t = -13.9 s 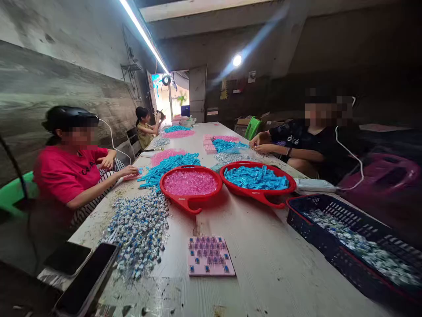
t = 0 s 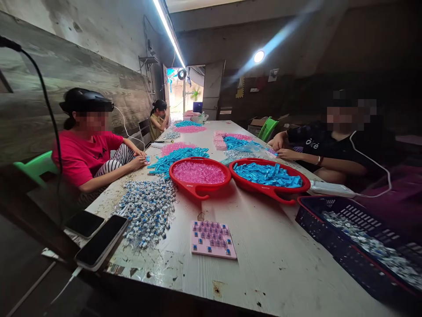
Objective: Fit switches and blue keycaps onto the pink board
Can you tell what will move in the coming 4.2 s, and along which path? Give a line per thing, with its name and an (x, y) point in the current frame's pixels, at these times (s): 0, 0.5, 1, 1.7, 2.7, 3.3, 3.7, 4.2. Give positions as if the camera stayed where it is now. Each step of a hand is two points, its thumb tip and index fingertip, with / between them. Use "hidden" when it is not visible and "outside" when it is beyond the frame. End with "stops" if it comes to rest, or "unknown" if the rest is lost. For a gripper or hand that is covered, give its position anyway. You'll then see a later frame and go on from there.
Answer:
small translucent pink keycap: hidden hidden hidden (200, 176) (211, 221) (200, 236) hidden hidden

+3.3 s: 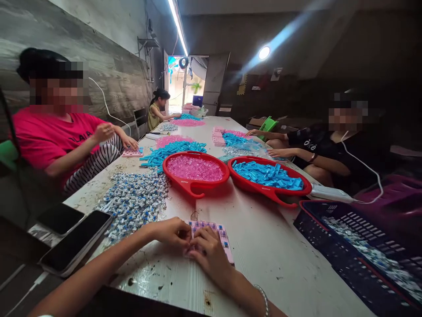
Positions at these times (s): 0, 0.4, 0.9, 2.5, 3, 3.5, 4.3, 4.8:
left hand: (187, 243)/(185, 240) (187, 249)/(183, 245) (189, 254)/(183, 244) (190, 251)/(199, 218) (191, 254)/(199, 219) (191, 252)/(199, 219) (193, 220)/(196, 214) (198, 225)/(198, 212)
right hand: (187, 254)/(188, 249) (186, 254)/(189, 250) (190, 255)/(188, 253) (280, 195)/(268, 193) unknown

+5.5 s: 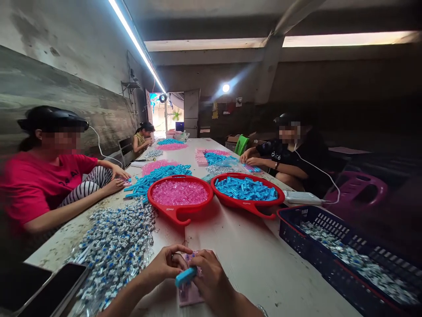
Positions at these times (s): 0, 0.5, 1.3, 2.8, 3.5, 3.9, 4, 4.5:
pink keyboard board: (191, 280) (196, 278) (200, 270) (203, 271) (201, 268) stops
long blue spacebar keycap: (186, 276) (190, 274) (199, 285) (207, 284) (202, 282) stops
left hand: (186, 278)/(191, 255) (178, 252)/(181, 250) (193, 290)/(203, 286) (189, 290)/(202, 292) (187, 302)/(201, 286) (187, 311)/(196, 281) (190, 311)/(196, 280) (193, 314)/(199, 280)
right hand: (194, 271)/(190, 269) (196, 280)/(195, 272) (210, 290)/(209, 286) (203, 287)/(197, 267) (203, 286)/(203, 269) (227, 304)/(206, 286) (227, 304)/(206, 286) (222, 303)/(205, 289)

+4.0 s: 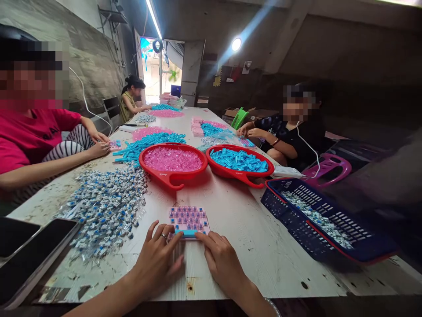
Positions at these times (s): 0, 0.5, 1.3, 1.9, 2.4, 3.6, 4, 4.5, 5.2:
left hand: (179, 253)/(186, 232) (182, 255)/(188, 232) (172, 258)/(187, 234) (177, 222)/(181, 204) (172, 225)/(179, 205) stops
right hand: (211, 247)/(194, 235) (207, 247)/(193, 238) (204, 242)/(194, 240) (198, 179)/(194, 176) (196, 197)/(191, 189) (198, 200)/(191, 199) stops

